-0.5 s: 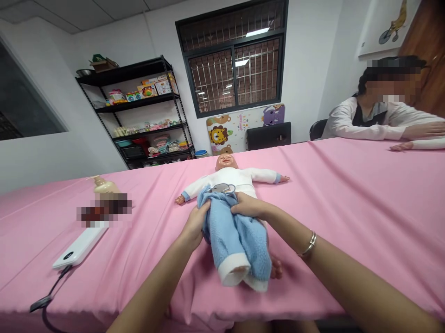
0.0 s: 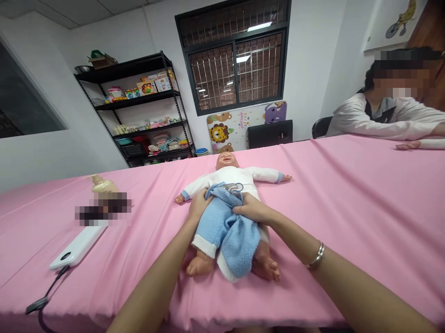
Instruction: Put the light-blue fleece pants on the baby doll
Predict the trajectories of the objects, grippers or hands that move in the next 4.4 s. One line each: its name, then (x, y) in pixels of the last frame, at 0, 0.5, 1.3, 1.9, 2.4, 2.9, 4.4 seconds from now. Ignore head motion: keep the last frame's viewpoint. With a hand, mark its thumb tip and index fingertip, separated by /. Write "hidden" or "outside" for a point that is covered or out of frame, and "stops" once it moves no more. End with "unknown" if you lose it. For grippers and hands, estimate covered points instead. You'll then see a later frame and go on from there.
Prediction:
light-blue fleece pants: (228, 227) (232, 217) (235, 217) (236, 233) (241, 235) (235, 224) (243, 213)
right hand: (236, 210)/(225, 199) (237, 193)/(231, 192) (237, 177)/(229, 193) unknown

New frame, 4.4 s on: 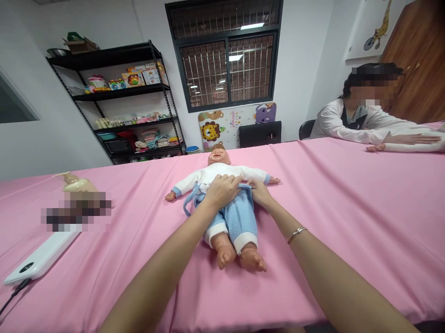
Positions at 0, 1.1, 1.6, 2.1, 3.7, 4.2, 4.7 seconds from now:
light-blue fleece pants: (230, 214) (229, 217) (227, 214) (231, 227) (238, 224) (233, 231) (231, 232)
baby doll in a white top: (225, 186) (223, 195) (223, 193) (223, 200) hidden (225, 204) (223, 205)
left hand: (238, 187)/(238, 180) (196, 190)/(202, 188) (203, 191)/(205, 194) (195, 197)/(194, 197) (201, 194)/(204, 179) (204, 191)/(199, 175) (205, 195)/(206, 191)

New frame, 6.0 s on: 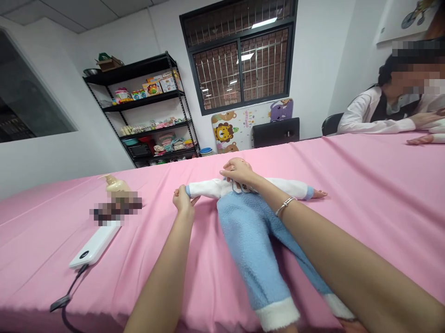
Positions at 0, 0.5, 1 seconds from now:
left hand: (185, 186)/(184, 189) (201, 190)/(203, 186) (227, 206)/(230, 198)
right hand: (221, 172)/(225, 169) (271, 183)/(270, 182) (273, 197)/(265, 192)

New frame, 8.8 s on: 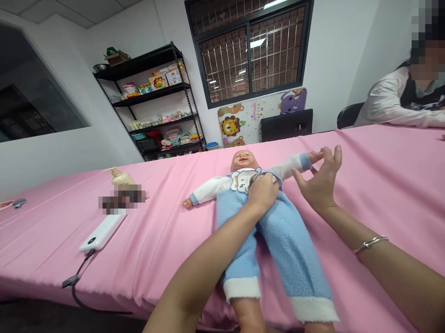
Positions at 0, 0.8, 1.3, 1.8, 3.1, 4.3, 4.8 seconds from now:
light-blue fleece pants: (264, 231) (265, 228) (262, 226) (258, 228) (258, 221) hidden (260, 215)
baby doll in a white top: (249, 198) (253, 197) (251, 195) (251, 195) (251, 195) hidden (251, 189)
left hand: (276, 181)/(275, 181) (274, 181)/(274, 172) (288, 193)/(286, 187) (267, 171)/(259, 178) (231, 186)/(227, 188) unknown
right hand: (290, 172)/(323, 147) (281, 186)/(272, 182) (274, 171)/(271, 172) (262, 177)/(256, 176) (271, 181)/(270, 186) unknown

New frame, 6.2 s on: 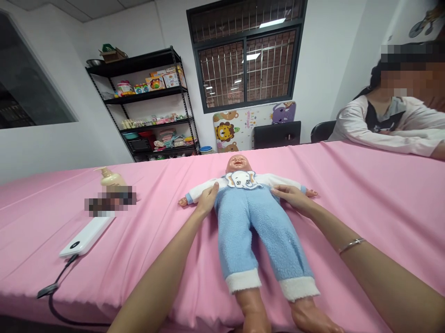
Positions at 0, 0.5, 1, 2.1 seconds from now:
right hand: (270, 190)/(270, 196) (269, 191)/(267, 195) (272, 186)/(275, 193) (230, 287)/(232, 284)

